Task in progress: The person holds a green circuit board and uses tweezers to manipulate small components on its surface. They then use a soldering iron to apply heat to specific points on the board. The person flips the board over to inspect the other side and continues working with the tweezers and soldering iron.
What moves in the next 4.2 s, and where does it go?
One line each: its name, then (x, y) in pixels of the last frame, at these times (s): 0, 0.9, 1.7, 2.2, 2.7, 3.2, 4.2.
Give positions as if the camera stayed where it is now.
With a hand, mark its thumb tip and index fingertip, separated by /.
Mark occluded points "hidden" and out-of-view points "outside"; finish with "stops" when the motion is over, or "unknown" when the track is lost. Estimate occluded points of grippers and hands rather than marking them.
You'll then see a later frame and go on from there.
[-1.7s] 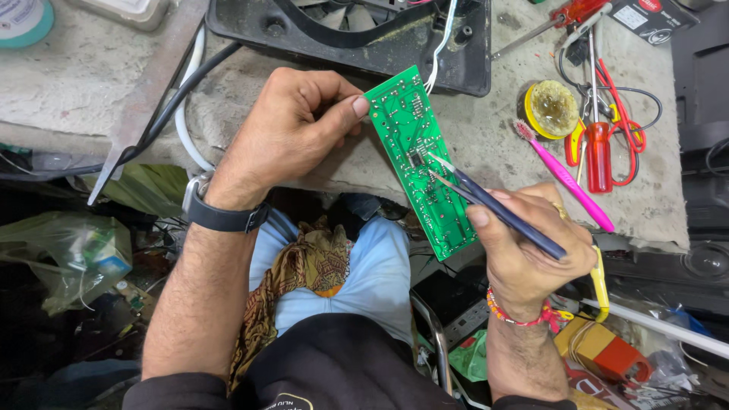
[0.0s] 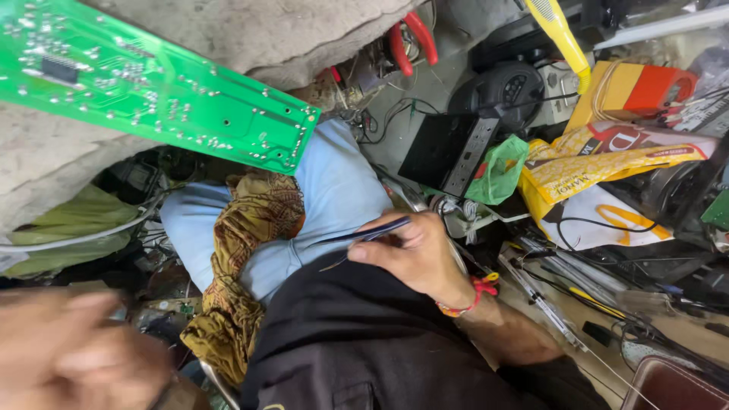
dark blue tweezers: (364, 236) (275, 241) (255, 254) (242, 275) (282, 262) (283, 257) (255, 258)
roll of black electrical tape: hidden hidden hidden (309, 217) (279, 216) (284, 239) (269, 240)
left hand: (248, 308)/(179, 272) (280, 253)/(270, 242) (264, 259)/(270, 244) (275, 263)/(258, 246) (262, 269)/(241, 246) (270, 262)/(256, 255) (261, 263)/(257, 253)
right hand: (353, 253)/(355, 239) (383, 25)/(389, 16) (427, 31)/(424, 37) (324, 236)/(319, 226) (311, 243)/(288, 220) (300, 249)/(283, 235) (277, 254)/(277, 244)

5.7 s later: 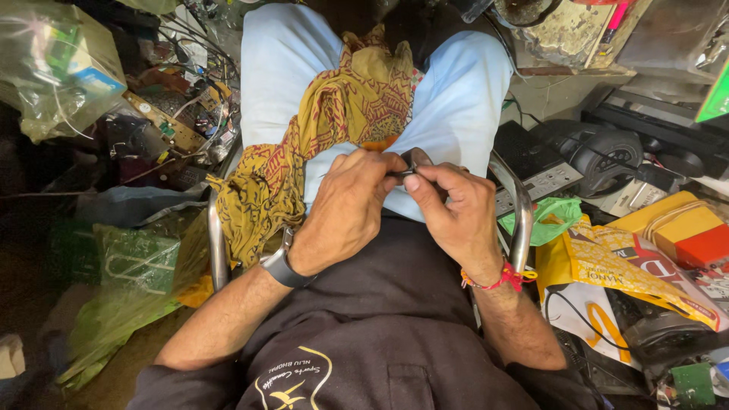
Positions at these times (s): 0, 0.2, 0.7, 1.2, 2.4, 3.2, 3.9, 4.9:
dark blue tweezers: (398, 174) (404, 172) (403, 189) hidden (403, 177) (410, 180) (417, 183) hidden
roll of black electrical tape: (416, 161) (415, 156) (409, 166) (414, 189) (417, 167) (420, 186) (432, 178) (425, 168)
left hand: (392, 181)/(400, 164) (399, 177)/(399, 168) (394, 194)/(393, 179) (395, 178)/(400, 158) (397, 181)/(398, 183) (400, 192)/(406, 135) (406, 189)/(411, 180) (412, 189)/(411, 187)
right hand: (411, 176)/(419, 169) (410, 175)/(419, 168) (432, 174)/(397, 161) (419, 218)/(418, 199) (408, 184)/(417, 184) (445, 211)/(422, 195) (423, 189)/(429, 196) (420, 188)/(430, 183)

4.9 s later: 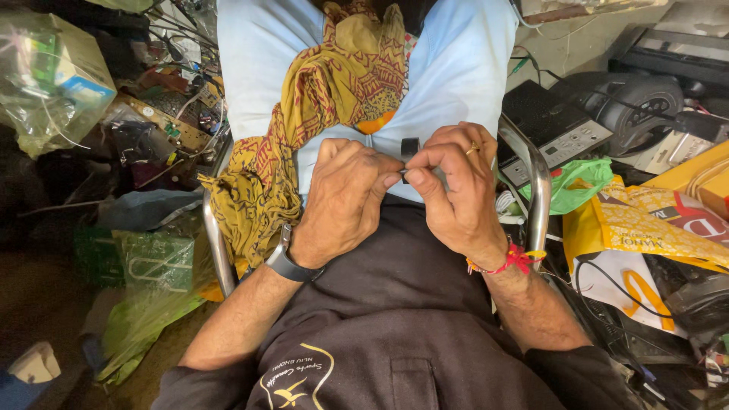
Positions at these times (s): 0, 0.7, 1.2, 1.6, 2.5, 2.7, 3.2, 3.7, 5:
dark blue tweezers: hidden hidden (396, 173) hidden hidden hidden hidden (362, 169) (363, 163)
roll of black electrical tape: (410, 149) (409, 157) (412, 152) (404, 155) hidden hidden hidden (404, 156) (438, 164)
left hand: (397, 174)/(394, 172) (393, 164)/(389, 164) (399, 181)/(396, 161) (397, 176)/(389, 160) (380, 134)/(378, 145) (376, 127)/(374, 142) (351, 71)/(357, 97) (339, 105)/(360, 116) (345, 108)/(334, 83)
right hand: (407, 172)/(417, 164) (403, 177)/(404, 168) (407, 176)/(415, 163) (393, 208)/(403, 159) (388, 144)/(388, 134) (385, 138)/(390, 138) (430, 245)/(438, 255) (383, 174)/(389, 140) (403, 171)/(422, 148)

